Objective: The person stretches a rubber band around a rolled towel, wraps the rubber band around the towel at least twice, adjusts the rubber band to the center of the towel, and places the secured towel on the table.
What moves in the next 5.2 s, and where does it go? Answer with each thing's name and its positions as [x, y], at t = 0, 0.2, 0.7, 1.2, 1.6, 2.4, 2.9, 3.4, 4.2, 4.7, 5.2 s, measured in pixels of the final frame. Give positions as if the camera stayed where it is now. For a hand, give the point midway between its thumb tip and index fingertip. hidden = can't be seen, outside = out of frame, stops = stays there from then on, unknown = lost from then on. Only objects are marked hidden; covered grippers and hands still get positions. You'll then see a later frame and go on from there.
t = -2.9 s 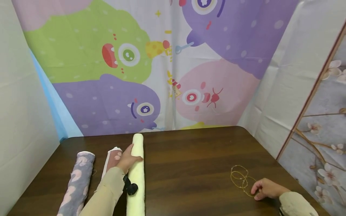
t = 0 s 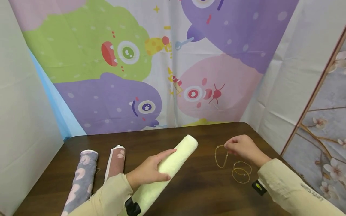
pale yellow rolled towel: [162, 176] [162, 177] [163, 177] [163, 178] [168, 178] [173, 178] [174, 177] [173, 175] [174, 177] [167, 170] [167, 173]
yellow rubber band: [221, 156] [217, 155] [215, 153] [211, 151] [208, 153] [204, 150] [204, 151] [200, 146] [201, 148] [184, 134] [181, 133]
left hand: [172, 160] [173, 161] [173, 162] [173, 162] [176, 164] [178, 167] [180, 168] [180, 161] [182, 161] [173, 151] [173, 154]
right hand: [222, 147] [219, 145] [215, 142] [212, 140] [208, 140] [199, 138] [197, 139] [195, 141] [189, 136] [184, 139] [179, 134]

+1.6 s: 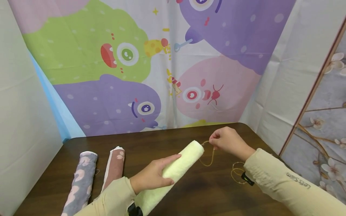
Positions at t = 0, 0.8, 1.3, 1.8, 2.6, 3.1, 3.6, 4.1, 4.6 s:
pale yellow rolled towel: [167, 179] [172, 179] [173, 178] [172, 176] [173, 177] [166, 170] [166, 173] [164, 170] [165, 169]
yellow rubber band: [207, 153] [203, 151] [203, 152] [199, 147] [200, 148] [183, 135] [180, 133] [179, 137] [181, 138]
left hand: [175, 165] [177, 167] [179, 168] [179, 162] [181, 162] [172, 152] [172, 154] [170, 153] [168, 151]
right hand: [206, 141] [198, 139] [196, 140] [194, 141] [188, 137] [183, 139] [178, 135] [179, 143] [188, 143]

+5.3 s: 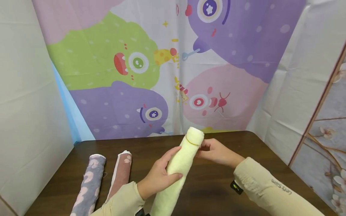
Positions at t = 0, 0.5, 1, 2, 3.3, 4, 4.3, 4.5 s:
yellow rubber band: [192, 143] [183, 139] [183, 139] [183, 140] hidden [184, 145] stops
left hand: [179, 158] [174, 152] [172, 150] [176, 145] [180, 151] [178, 150] stops
right hand: [192, 150] [187, 150] [186, 148] [188, 141] [180, 152] [193, 148] [193, 144] [191, 145]

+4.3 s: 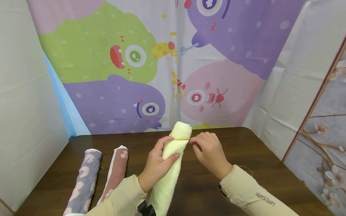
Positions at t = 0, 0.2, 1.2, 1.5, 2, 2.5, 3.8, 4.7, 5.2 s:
pale yellow rolled towel: [169, 170] [171, 171] [176, 174] [166, 169] [168, 169] [170, 170] [169, 171] [174, 173] [173, 175]
yellow rubber band: [181, 140] [182, 141] [187, 146] [176, 138] [180, 138] [179, 137] [179, 141] [180, 140] [185, 144]
left hand: [174, 144] [175, 145] [179, 150] [168, 140] [168, 140] [170, 140] [170, 143] [175, 146] [178, 148]
right hand: [190, 140] [189, 141] [181, 153] [181, 150] [191, 138] [188, 143] [185, 142] [181, 137] [180, 143]

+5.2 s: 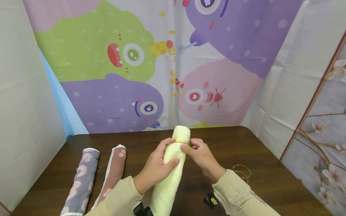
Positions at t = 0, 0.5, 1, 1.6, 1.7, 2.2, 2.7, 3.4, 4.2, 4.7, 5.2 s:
pale yellow rolled towel: [170, 174] [167, 174] [166, 175] [170, 180] [170, 180] [171, 182] [172, 183] [168, 187] [168, 182] [169, 180] [174, 173]
yellow rubber band: [183, 143] [183, 147] [188, 151] [193, 154] [193, 155] [193, 160] [193, 161] [193, 164] [188, 157] [187, 153] [180, 142]
left hand: [176, 147] [172, 149] [173, 153] [178, 159] [178, 160] [181, 163] [182, 162] [185, 164] [183, 158] [179, 153] [175, 144]
right hand: [178, 142] [178, 144] [185, 148] [188, 146] [188, 146] [187, 152] [191, 154] [189, 162] [187, 154] [187, 143] [192, 139]

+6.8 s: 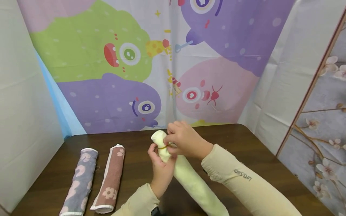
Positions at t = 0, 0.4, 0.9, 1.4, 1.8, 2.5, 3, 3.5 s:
pale yellow rolled towel: [189, 178] [191, 187] [190, 197] [181, 193] [176, 193] [171, 192] [174, 195] [179, 188]
yellow rubber band: [163, 147] [165, 162] [160, 175] [154, 172] [153, 172] [152, 171] [155, 176] [150, 167]
left hand: [165, 146] [159, 152] [158, 168] [151, 164] [149, 162] [146, 158] [151, 159] [151, 149]
right hand: [168, 142] [168, 155] [161, 165] [157, 166] [159, 168] [162, 169] [162, 169] [153, 163]

